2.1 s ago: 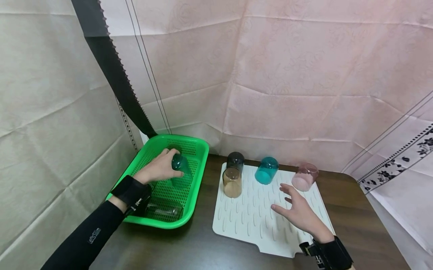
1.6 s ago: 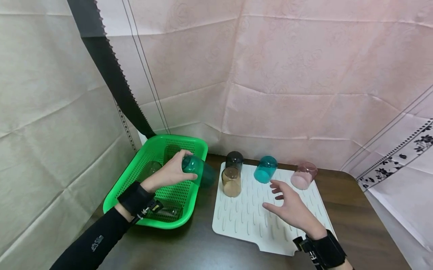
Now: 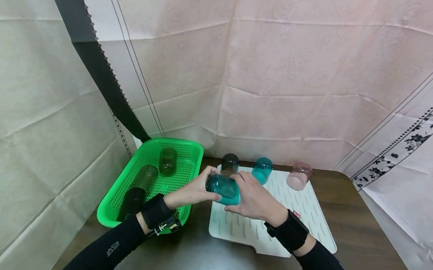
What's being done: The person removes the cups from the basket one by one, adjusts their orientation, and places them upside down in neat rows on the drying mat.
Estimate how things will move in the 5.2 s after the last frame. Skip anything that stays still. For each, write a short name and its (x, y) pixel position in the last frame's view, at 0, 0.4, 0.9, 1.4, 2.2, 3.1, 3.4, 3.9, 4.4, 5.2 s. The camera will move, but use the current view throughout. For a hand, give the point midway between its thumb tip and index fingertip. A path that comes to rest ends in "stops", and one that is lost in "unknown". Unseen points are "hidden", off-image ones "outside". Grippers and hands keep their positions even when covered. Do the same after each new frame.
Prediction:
teal translucent cup: (224, 188) (226, 189) (248, 182) (262, 183) (264, 188) stops
left hand: (219, 184) (218, 182) (206, 179) (204, 178) (202, 183) (198, 187) (188, 173) (172, 158) (173, 166) (171, 167)
right hand: (226, 195) (229, 194) (251, 185) (262, 183) (264, 188) (262, 189) (266, 189) (275, 195) (284, 197) (288, 196)

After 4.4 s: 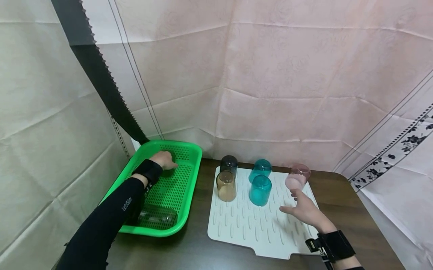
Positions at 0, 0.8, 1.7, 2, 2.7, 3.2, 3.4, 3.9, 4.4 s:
amber translucent cup: (168, 163) (169, 159) (165, 158) (164, 158) (169, 165) (186, 171) (196, 175) (223, 186) (234, 190)
left hand: (171, 168) (170, 168) (166, 160) (163, 156) (163, 162) (182, 165) (192, 168) (218, 178) (229, 183)
right hand: (283, 198) (287, 198) (284, 196) (284, 196) (286, 193) (277, 194) (268, 195) (249, 195) (236, 194)

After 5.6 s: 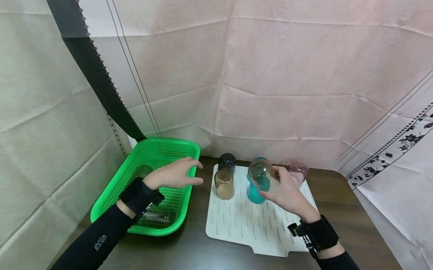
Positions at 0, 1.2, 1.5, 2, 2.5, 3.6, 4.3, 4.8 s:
amber translucent cup: (264, 176) (297, 193) stops
left hand: (201, 176) (181, 182) (182, 181) (183, 182) (180, 179) (151, 167) (149, 173) (151, 164)
right hand: (264, 181) (294, 193) (295, 194) (297, 194) (302, 199) (297, 208) (291, 211) (289, 212)

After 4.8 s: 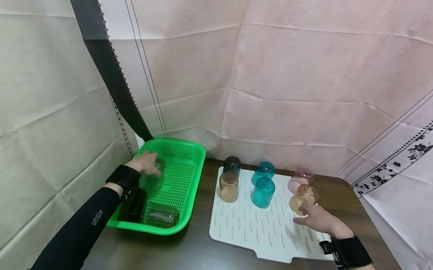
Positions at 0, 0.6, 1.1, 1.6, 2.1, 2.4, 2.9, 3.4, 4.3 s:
pink translucent cup: (154, 172) (166, 172) (182, 174) (208, 183) (229, 187) (230, 187) (230, 187) (233, 186) (244, 206)
left hand: (158, 163) (164, 164) (181, 169) (204, 178) (216, 182) (220, 182) (222, 182) (222, 178) (185, 176)
right hand: (293, 217) (291, 214) (281, 200) (266, 195) (242, 191) (234, 189) (230, 188) (231, 190) (239, 209)

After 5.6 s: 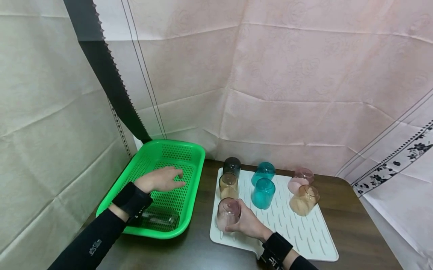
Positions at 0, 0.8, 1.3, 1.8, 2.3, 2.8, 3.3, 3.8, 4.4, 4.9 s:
pink translucent cup: (160, 218) (160, 218) (160, 218) (160, 218) (165, 217) (169, 216) (178, 209) (182, 187) (202, 180) (229, 188)
left hand: (183, 183) (181, 190) (176, 204) (175, 213) (175, 220) (177, 217) (181, 203) (180, 183) (195, 175) (214, 181)
right hand: (225, 215) (252, 215) (283, 204) (299, 199) (302, 199) (300, 198) (294, 199) (289, 201) (272, 197) (251, 194)

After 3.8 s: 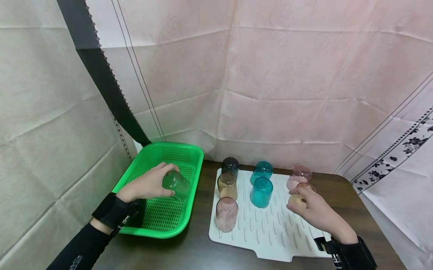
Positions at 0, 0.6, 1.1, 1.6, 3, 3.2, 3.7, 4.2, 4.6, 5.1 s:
pink translucent cup: (177, 185) (197, 179) (222, 185) (230, 189) (262, 190) (268, 195) (271, 212) (268, 217) stops
left hand: (177, 183) (192, 175) (210, 180) (220, 183) (188, 179) (185, 180) (179, 184) (181, 186) (180, 188) (179, 189)
right hand: (285, 198) (268, 195) (247, 192) (233, 191) (262, 192) (266, 197) (269, 213) (266, 218) stops

